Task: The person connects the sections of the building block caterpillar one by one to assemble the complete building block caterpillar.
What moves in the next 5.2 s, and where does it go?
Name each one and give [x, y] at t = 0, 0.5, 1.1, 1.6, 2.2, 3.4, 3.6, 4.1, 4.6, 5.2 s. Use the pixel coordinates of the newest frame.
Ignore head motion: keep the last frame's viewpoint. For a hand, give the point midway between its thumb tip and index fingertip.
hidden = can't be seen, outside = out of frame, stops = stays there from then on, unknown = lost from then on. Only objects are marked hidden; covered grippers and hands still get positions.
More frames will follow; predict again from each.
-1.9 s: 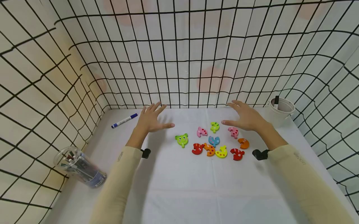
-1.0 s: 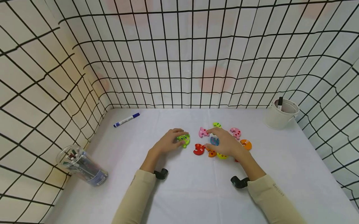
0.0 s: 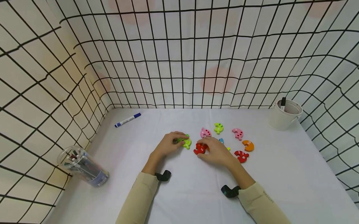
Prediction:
red caterpillar block: [200, 149] [195, 146] [193, 147] [191, 148] [189, 147] stops
orange dotted caterpillar block: [214, 152] [214, 152] [214, 152] [214, 152] hidden [213, 150] [213, 149] [209, 147] [201, 148] [195, 149]
right hand: [200, 149] [194, 146] [192, 146] [191, 148] [195, 144] [212, 152] [212, 150] [207, 147] [201, 147] [195, 149]

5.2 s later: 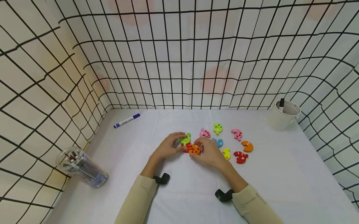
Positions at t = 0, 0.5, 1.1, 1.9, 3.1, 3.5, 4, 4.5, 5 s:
pink caterpillar block: [205, 133] [205, 133] [205, 133] [205, 134] [204, 138] [202, 140] [196, 144] stops
right hand: [194, 149] [194, 150] [194, 150] [205, 135] [205, 139] [203, 141] [197, 146] stops

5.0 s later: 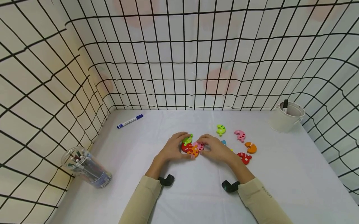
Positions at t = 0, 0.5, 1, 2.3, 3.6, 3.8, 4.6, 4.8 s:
lime green caterpillar body block: [221, 130] [221, 130] [221, 130] [221, 130] [202, 138] stops
right hand: [201, 147] [218, 138] [223, 130] [223, 130] [205, 139] stops

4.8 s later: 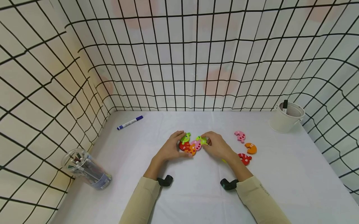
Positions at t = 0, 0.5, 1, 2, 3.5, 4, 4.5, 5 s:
blue caterpillar block: [219, 146] [219, 146] [220, 144] [221, 144] [207, 145] stops
right hand: [204, 141] [217, 139] [222, 142] [223, 144] [208, 145] [208, 145] [218, 144] [227, 155]

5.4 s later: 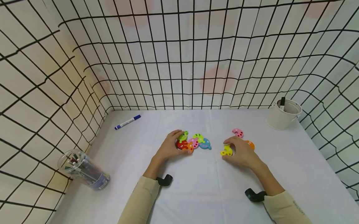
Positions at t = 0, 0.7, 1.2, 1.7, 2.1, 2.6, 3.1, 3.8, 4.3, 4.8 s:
yellow caterpillar block: [227, 151] [224, 146] [216, 145] [210, 145] [209, 146] stops
red caterpillar block: [243, 157] [243, 157] [243, 157] [243, 157] [243, 157] [243, 157] [243, 156] [243, 156] [237, 151] [231, 148]
right hand: [226, 151] [223, 146] [216, 144] [210, 145] [209, 146] [208, 147] [218, 145] [239, 155] [236, 153] [231, 150]

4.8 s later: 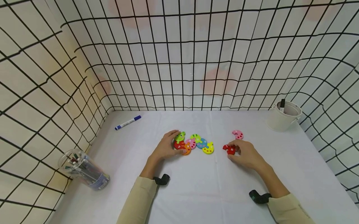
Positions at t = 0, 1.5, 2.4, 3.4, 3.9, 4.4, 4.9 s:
red caterpillar block: [230, 149] [216, 141] [214, 143] stops
right hand: [230, 151] [217, 142] [215, 145] [237, 137] [240, 134] stops

